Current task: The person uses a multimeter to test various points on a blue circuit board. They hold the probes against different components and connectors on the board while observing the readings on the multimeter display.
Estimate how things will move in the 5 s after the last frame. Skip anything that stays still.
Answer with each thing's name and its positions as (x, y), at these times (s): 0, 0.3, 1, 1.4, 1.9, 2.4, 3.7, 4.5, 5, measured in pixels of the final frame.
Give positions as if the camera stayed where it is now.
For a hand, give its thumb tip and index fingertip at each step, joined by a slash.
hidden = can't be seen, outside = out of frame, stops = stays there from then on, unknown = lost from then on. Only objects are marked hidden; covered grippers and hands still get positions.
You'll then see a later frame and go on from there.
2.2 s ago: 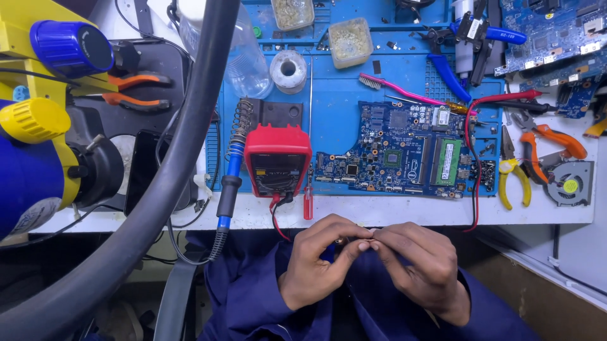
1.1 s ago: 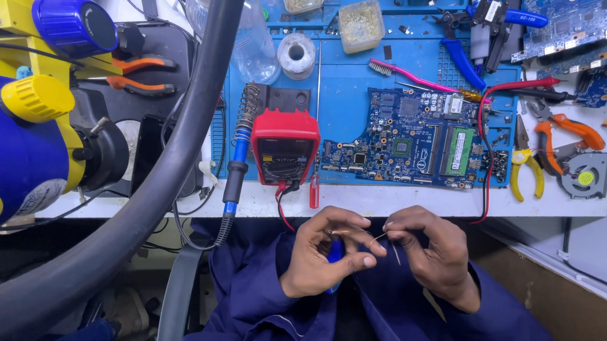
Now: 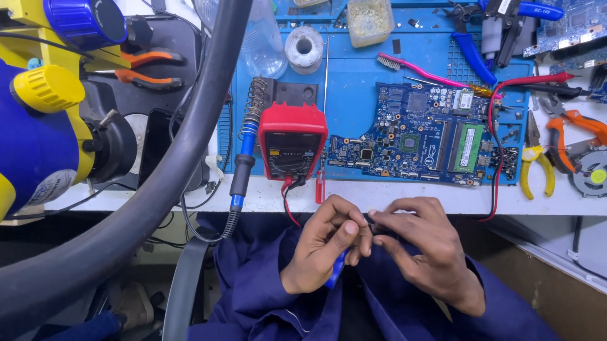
red-handled long screwdriver: (323, 138) (323, 138) (323, 138) (323, 138) (323, 138) (323, 138) (323, 138) (332, 139) (510, 52)
copper desoldering wick on blue spool: (337, 260) (330, 262) (336, 270) (386, 230) (379, 214) (297, 208) hidden (329, 211) hidden
left hand: (351, 224)/(361, 225) (345, 221)/(359, 217) (363, 235)/(385, 210) (381, 240)/(384, 224) (368, 209)/(371, 212) (358, 171)/(361, 169) (376, 179)/(380, 180) (337, 217)/(335, 215) (360, 159)/(361, 154)
right hand: (378, 235)/(375, 218) (384, 226)/(380, 222) (392, 225)/(383, 224) (390, 237)/(391, 232) (392, 219)/(391, 215) (396, 209)/(392, 205) (428, 195)/(425, 195) (336, 202)/(338, 200) (572, 134)/(575, 109)

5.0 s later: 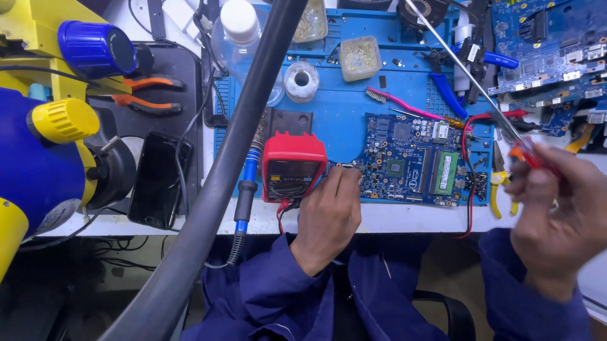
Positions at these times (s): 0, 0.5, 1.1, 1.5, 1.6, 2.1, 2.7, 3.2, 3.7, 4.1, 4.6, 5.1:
red-handled long screwdriver: (486, 97) (373, 33) (392, 50) (392, 50) (392, 50) (392, 50) (392, 50) (392, 50) (392, 50) (392, 50) hidden hidden
red multimeter probe: (507, 115) (507, 115) (507, 115) (507, 115) (507, 115) (507, 115) (507, 115) (503, 115) (542, 176) (424, 189) (409, 191) (404, 188)
right hand: (537, 165)/(538, 144) (427, 84)/(404, 74) (539, 124)/(541, 114) (493, 122)/(500, 109) (494, 123)/(503, 112) (468, 120)/(466, 117) (502, 92)/(505, 91) (509, 118)/(505, 103) (545, 198)/(518, 201) (410, 195)/(413, 181) (391, 193)/(398, 188) (388, 191)/(392, 186)

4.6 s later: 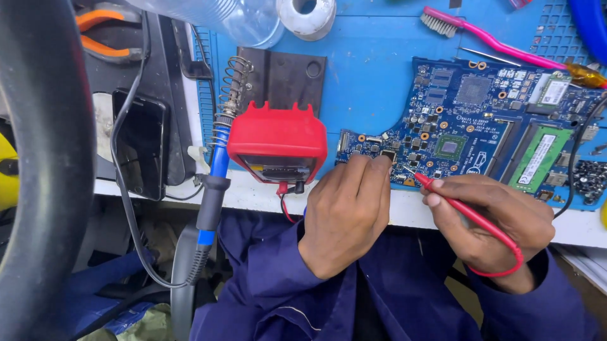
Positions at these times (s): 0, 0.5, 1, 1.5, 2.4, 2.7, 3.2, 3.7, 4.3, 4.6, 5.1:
red multimeter probe: (453, 202) (445, 198) (444, 199) (434, 183) (421, 203) (436, 195) (446, 191) (419, 202) (417, 200) (418, 199) (425, 201)
left hand: (385, 164)/(386, 162) (384, 162)/(384, 168) (385, 165)/(387, 161) (386, 188)/(390, 184) (389, 201)/(391, 198) (374, 181)/(373, 177) (365, 165)/(373, 153) (368, 168)/(373, 154) (368, 166)/(375, 158) (368, 167)/(375, 158) (364, 161)/(378, 151)
right hand: (428, 190)/(440, 185) (422, 189)/(431, 182) (420, 189)/(426, 186) (406, 196)/(410, 187) (410, 202)/(404, 204) (420, 195)/(409, 196) (435, 203)/(449, 171) (404, 188)/(410, 196) (403, 185)/(407, 194) (404, 184)/(407, 195) (405, 187)/(413, 191)

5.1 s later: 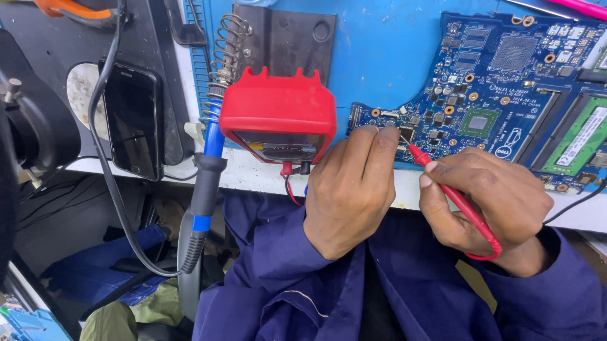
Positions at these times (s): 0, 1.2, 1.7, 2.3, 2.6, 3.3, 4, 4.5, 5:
red multimeter probe: (446, 188) (436, 193) (442, 188) (453, 174) (448, 165) (448, 170) (451, 171) (446, 175) (444, 175)
copper desoldering wick on blue spool: (306, 192) (308, 192) (308, 192) (374, 174) (412, 163) (412, 164) (403, 159) stops
left hand: (376, 141)/(393, 129) (380, 146)/(391, 129) (378, 138)/(391, 127) (394, 143)/(400, 137) (403, 161)/(404, 156) (401, 168)/(403, 160) (402, 173)/(402, 164) stops
right hand: (422, 171)/(431, 176) (426, 168)/(420, 181) (424, 168)/(426, 176) (433, 166)/(435, 157) (411, 174)/(423, 150) (415, 166)/(428, 157) (429, 167)/(433, 161) stops

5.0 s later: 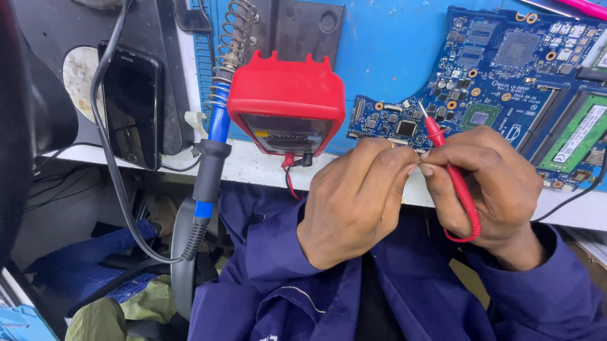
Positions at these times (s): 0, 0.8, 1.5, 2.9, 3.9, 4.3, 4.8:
red multimeter probe: (449, 166) (449, 167) (457, 164) (431, 182) (423, 191) (431, 185) (427, 183)
copper desoldering wick on blue spool: (408, 152) (404, 155) (302, 191) (308, 189) (308, 190) hidden hidden
left hand: (411, 162)/(411, 156) (399, 160)/(410, 157) (382, 136)/(388, 131) (386, 136)/(394, 133) (388, 152)/(394, 125) (379, 133)/(394, 122) (382, 136)/(394, 124)
right hand: (428, 163)/(434, 155) (427, 166)/(434, 156) (437, 162)/(441, 149) (414, 157)/(420, 173) (407, 169)/(421, 184) (415, 161)/(425, 175) (412, 158)/(420, 171)

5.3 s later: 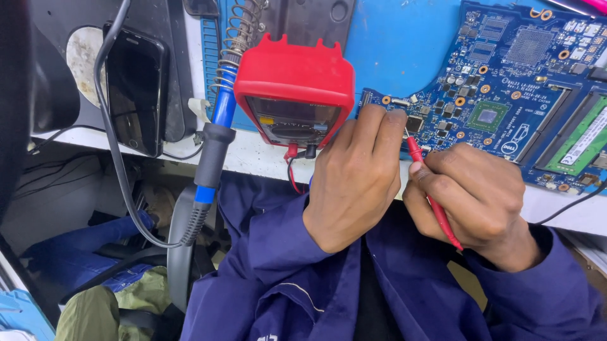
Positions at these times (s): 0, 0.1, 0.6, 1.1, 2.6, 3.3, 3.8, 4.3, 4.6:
red multimeter probe: (428, 188) (428, 188) (436, 183) (435, 183) (428, 191) (475, 181) (488, 189) (483, 178) (481, 179)
left hand: (387, 145)/(399, 120) (386, 150)/(399, 121) (387, 127)/(398, 116) (391, 124)/(402, 119) (382, 146)/(399, 118) (400, 131)/(407, 126) (415, 124)/(424, 122) (411, 119)/(420, 115) (411, 118)/(420, 114)
right hand: (416, 160)/(424, 179) (416, 161)/(426, 181) (420, 159)/(432, 177) (419, 159)/(430, 176) (419, 164)/(424, 185) (459, 159)/(457, 158) (464, 158)/(465, 164) (462, 154)/(460, 170) (460, 153)/(462, 173)

